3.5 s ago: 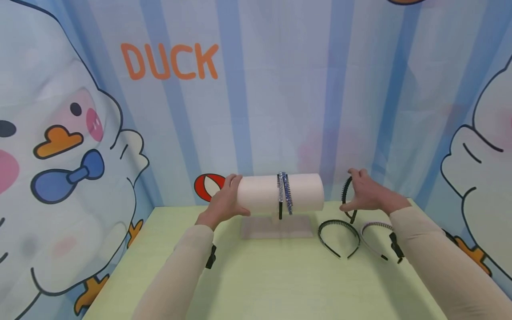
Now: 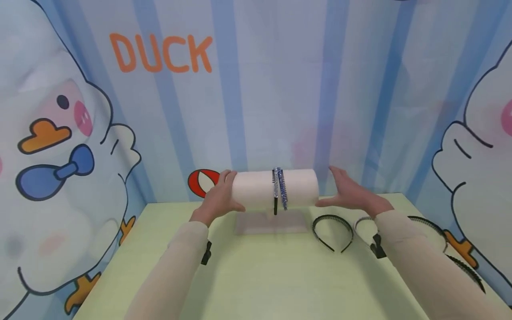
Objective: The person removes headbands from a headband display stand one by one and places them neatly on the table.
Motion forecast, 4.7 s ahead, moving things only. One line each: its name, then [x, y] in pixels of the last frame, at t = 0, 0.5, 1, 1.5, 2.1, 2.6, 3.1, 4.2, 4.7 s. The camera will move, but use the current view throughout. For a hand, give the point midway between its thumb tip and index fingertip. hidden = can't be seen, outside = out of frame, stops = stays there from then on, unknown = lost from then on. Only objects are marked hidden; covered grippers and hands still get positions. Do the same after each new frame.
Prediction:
blue beaded headband: [282, 188] [282, 188] [282, 188] [282, 188] [286, 190] [304, 188] [320, 187] [358, 223] [384, 264]
right hand: [317, 182] [289, 178] [282, 182] [273, 184] [277, 185] [294, 184] [309, 185] [339, 207] [359, 234]

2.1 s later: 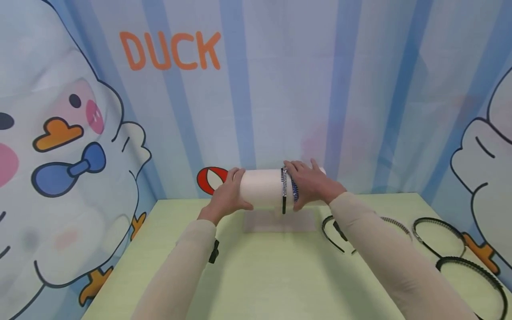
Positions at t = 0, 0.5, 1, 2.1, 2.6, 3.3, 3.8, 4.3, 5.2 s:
blue beaded headband: [294, 188] [313, 188] [330, 187] [370, 225] [397, 267] [403, 282] [404, 286] [398, 288] [398, 288]
right hand: [285, 184] [303, 183] [319, 184] [350, 207] [370, 235] [372, 248] [373, 254] [372, 253] [329, 187]

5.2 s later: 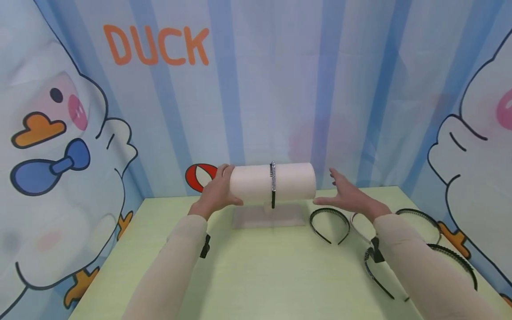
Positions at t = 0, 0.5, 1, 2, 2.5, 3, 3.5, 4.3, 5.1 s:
silver beaded headband with black ends: [273, 185] [273, 185] [273, 185] [273, 182] [273, 183] [275, 183] [288, 182] [312, 181] [332, 201]
right hand: [317, 181] [295, 169] [278, 168] [265, 165] [266, 172] [266, 177] [280, 178] [301, 175] [315, 185]

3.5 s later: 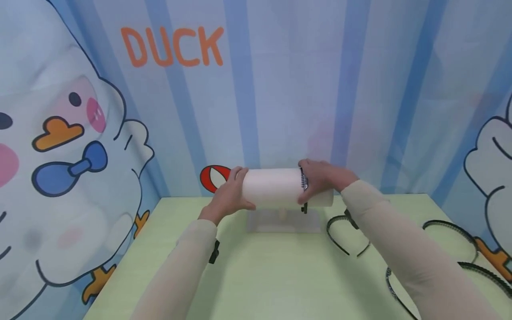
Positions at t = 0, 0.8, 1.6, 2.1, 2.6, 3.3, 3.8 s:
silver beaded headband with black ends: [304, 188] [330, 187] [351, 210] [367, 242] [365, 271] [362, 290] [362, 290]
right hand: [295, 183] [318, 180] [333, 192] [340, 222] [334, 248] [330, 266] [329, 267]

